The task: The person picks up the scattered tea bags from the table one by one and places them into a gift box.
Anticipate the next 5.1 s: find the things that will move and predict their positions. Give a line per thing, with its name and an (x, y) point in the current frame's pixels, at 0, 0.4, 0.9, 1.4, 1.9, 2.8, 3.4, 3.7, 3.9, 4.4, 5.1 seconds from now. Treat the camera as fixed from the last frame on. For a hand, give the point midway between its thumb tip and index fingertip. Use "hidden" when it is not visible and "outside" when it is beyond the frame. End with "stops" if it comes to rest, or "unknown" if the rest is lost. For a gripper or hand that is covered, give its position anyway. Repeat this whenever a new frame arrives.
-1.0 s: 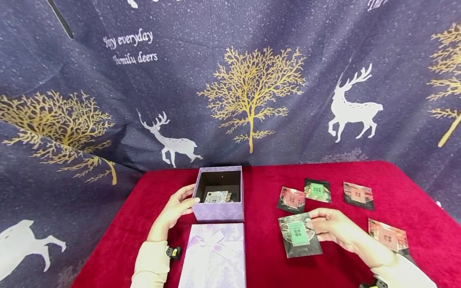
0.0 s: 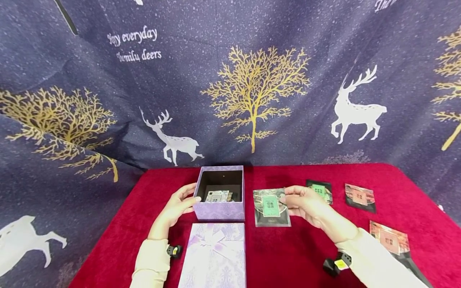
green-label tea bag: (272, 208) (257, 194) (244, 184) (234, 182) (226, 185) (215, 195) stops
right hand: (282, 198) (269, 186) (256, 177) (244, 174) (234, 177) (224, 178) (228, 178) (233, 181) (239, 184) (269, 186) (299, 203)

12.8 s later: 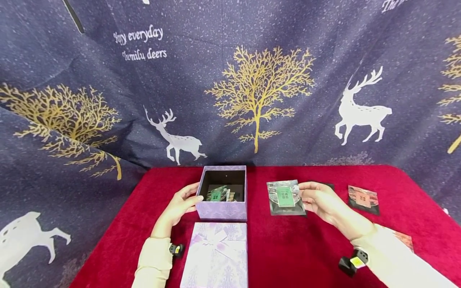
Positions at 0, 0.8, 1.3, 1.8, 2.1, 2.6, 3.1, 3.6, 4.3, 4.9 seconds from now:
green-label tea bag: (286, 198) (254, 183) (239, 178) (228, 178) (224, 179) (220, 185) (221, 194) stops
right hand: (297, 191) (266, 177) (249, 173) (238, 172) (233, 172) (228, 175) (228, 177) (238, 183) (269, 189) (320, 179)

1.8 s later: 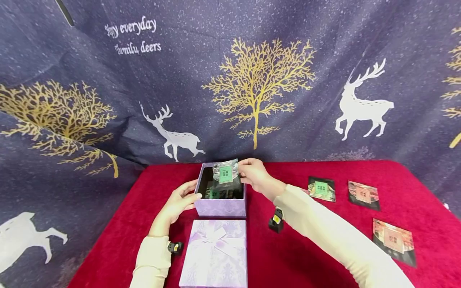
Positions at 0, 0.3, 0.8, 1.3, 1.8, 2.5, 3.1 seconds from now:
green-label tea bag: (226, 175) (222, 176) (219, 182) (219, 192) stops
right hand: (237, 169) (231, 170) (227, 172) (227, 174) (236, 180) (268, 187) (320, 176)

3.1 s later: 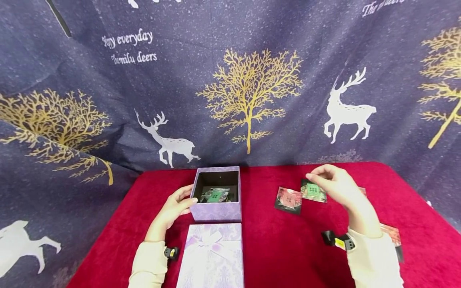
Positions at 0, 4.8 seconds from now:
red-label tea bag: (393, 238) (369, 211)
right hand: (310, 177) (378, 206)

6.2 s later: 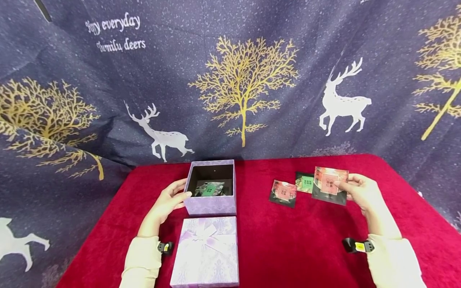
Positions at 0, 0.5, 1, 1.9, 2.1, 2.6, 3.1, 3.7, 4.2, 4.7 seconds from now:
red-label tea bag: (330, 186) (322, 185) (305, 188) (272, 186) (266, 183) (249, 178) (229, 174) (214, 178) (207, 181) (207, 190)
right hand: (338, 183) (331, 182) (314, 185) (281, 182) (275, 180) (258, 176) (238, 171) (222, 174) (213, 176) (214, 178)

